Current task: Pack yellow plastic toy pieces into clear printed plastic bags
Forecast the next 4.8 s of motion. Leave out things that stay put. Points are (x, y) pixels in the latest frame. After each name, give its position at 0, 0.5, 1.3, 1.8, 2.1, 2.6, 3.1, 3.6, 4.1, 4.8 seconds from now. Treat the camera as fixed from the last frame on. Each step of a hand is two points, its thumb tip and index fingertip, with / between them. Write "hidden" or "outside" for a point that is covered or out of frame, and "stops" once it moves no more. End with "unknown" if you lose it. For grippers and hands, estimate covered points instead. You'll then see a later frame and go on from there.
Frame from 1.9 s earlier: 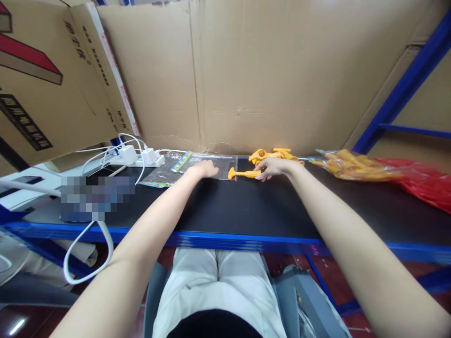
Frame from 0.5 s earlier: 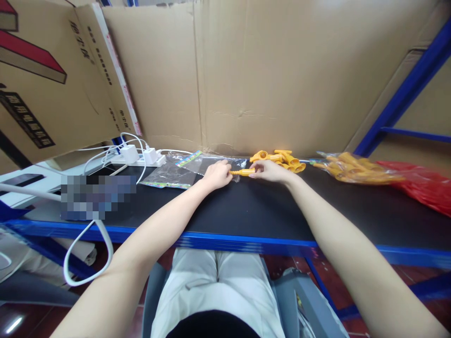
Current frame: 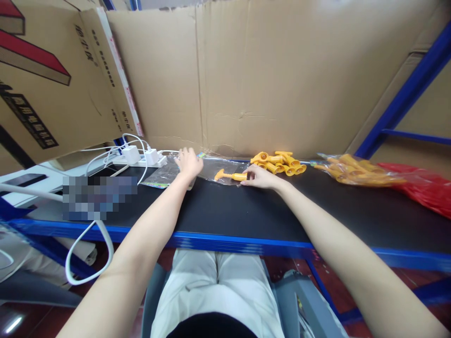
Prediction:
clear printed plastic bag: (217, 170) (222, 171) (240, 174) (239, 174) (239, 174) (239, 174) (241, 178) (239, 176) stops
right hand: (242, 183)/(243, 177) (241, 181)/(241, 176) (240, 180)/(242, 175) (241, 183)/(240, 178) (241, 184)/(237, 178) (244, 182)/(238, 177) (246, 181)/(240, 177) (272, 163)/(268, 161) (259, 168)/(259, 161) (264, 169)/(270, 161)

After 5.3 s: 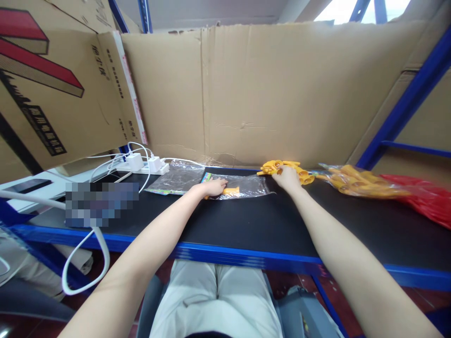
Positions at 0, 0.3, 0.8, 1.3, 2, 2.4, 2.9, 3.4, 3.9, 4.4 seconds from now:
yellow plastic toy piece: hidden (286, 166) (288, 161) (268, 178) (249, 186) (242, 183) (235, 182) (231, 183) stops
left hand: (224, 185)/(230, 184) (225, 184)/(229, 183) (226, 185)/(228, 183) (225, 185)/(229, 183) (225, 182)/(227, 177) (225, 172)/(226, 170) (221, 167)/(225, 168) (217, 165)/(223, 168) (214, 165)/(220, 171) (216, 168)/(221, 174)
right hand: (273, 174)/(276, 170) (280, 168)/(284, 163) (287, 157)/(286, 153) (275, 166)/(274, 168) (258, 193)/(253, 188) (248, 190)/(243, 185) (249, 190)/(247, 184) (242, 190)/(243, 187) (241, 187)/(240, 182) (245, 195)/(240, 192)

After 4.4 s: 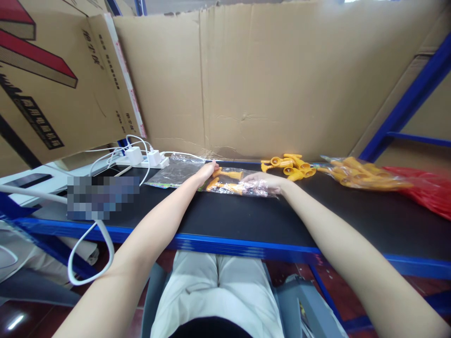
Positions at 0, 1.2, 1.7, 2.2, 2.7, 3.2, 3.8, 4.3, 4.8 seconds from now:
yellow plastic toy piece: hidden hidden hidden hidden (270, 169) (279, 170) (265, 178) (249, 174) (242, 175)
left hand: (216, 161)/(222, 167) (230, 173)/(228, 170) (231, 175)/(227, 170) (228, 175)/(223, 169) (228, 175)/(222, 169) (228, 175)/(223, 170) (225, 173)/(220, 168) (226, 173)/(226, 172) (229, 173)/(226, 167)
right hand: (246, 188)/(241, 185) (246, 187)/(242, 186) (271, 169)/(267, 166) (265, 170)/(261, 167) (269, 174)/(271, 174) (276, 176)/(282, 174) (279, 181)/(281, 181) (258, 180)/(261, 180) (253, 180)/(253, 180)

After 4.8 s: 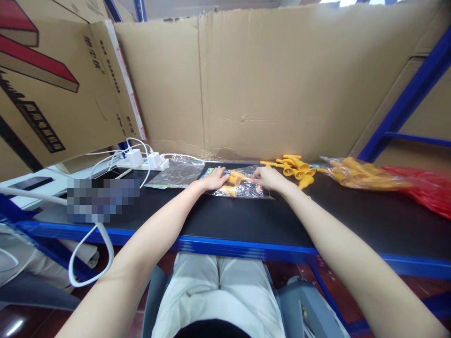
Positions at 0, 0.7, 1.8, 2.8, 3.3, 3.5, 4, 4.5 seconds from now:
yellow plastic toy piece: (242, 177) (235, 174) (238, 177) (235, 175) (232, 173) stops
yellow plastic toy piece: hidden hidden (269, 169) (269, 170) (268, 174) (267, 175) (264, 176) (249, 179)
left hand: (229, 175)/(226, 168) (230, 178)/(226, 167) (232, 181)/(230, 182) (228, 178)/(227, 179) (225, 176)/(224, 178) (225, 176)/(224, 178) (226, 177)/(224, 178) (227, 177)/(228, 177)
right hand: (253, 181)/(253, 181) (246, 178)/(244, 174) (246, 178)/(247, 179) (272, 175)/(262, 170) (274, 176)/(261, 171) (271, 177)/(262, 174) (262, 181)/(258, 176) (252, 184)/(248, 181)

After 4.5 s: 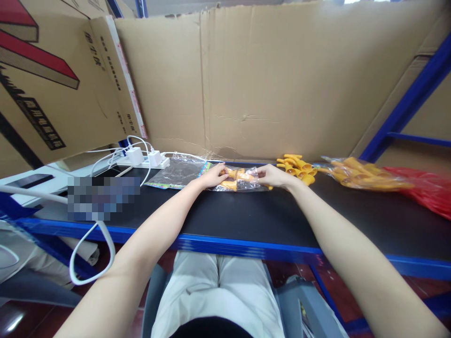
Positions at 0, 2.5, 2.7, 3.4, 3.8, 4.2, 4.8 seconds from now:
yellow plastic toy piece: (250, 178) (228, 175) (228, 175) (228, 175) hidden hidden hidden
yellow plastic toy piece: hidden (275, 181) (273, 181) (257, 179) (253, 178) (248, 180) (238, 178)
left hand: (227, 176)/(228, 176) (217, 170)/(220, 166) (217, 170)/(220, 166) (216, 169)/(220, 166) (218, 169)/(221, 165) (220, 170)/(224, 165) (229, 166)/(231, 164)
right hand: (253, 184)/(248, 181) (276, 187)/(279, 187) (279, 188)/(279, 186) (264, 183)/(264, 181) (258, 182)/(259, 180) (251, 183)/(249, 181) (246, 182)/(245, 180)

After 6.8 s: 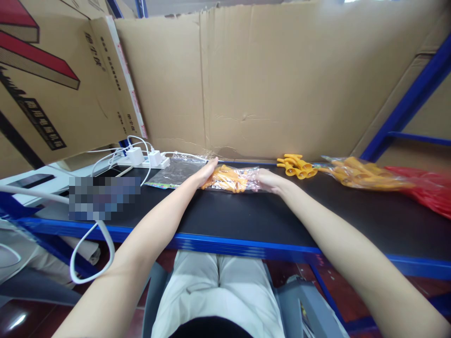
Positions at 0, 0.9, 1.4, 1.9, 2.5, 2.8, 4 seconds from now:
clear printed plastic bag: (235, 179) (235, 180) (235, 179) (237, 178) (246, 189) (245, 189) (239, 198)
left hand: (218, 158)/(221, 160) (219, 167)/(219, 163) (215, 162)/(218, 164) (222, 173)/(226, 166) (224, 171)/(226, 171) (223, 171)/(223, 169) (222, 171)/(220, 168)
right hand: (243, 179)/(246, 181) (254, 170)/(254, 177) (244, 180)/(244, 182) (250, 175)/(254, 180) (263, 170)/(270, 175) (259, 175)/(259, 175) (255, 175)/(256, 174)

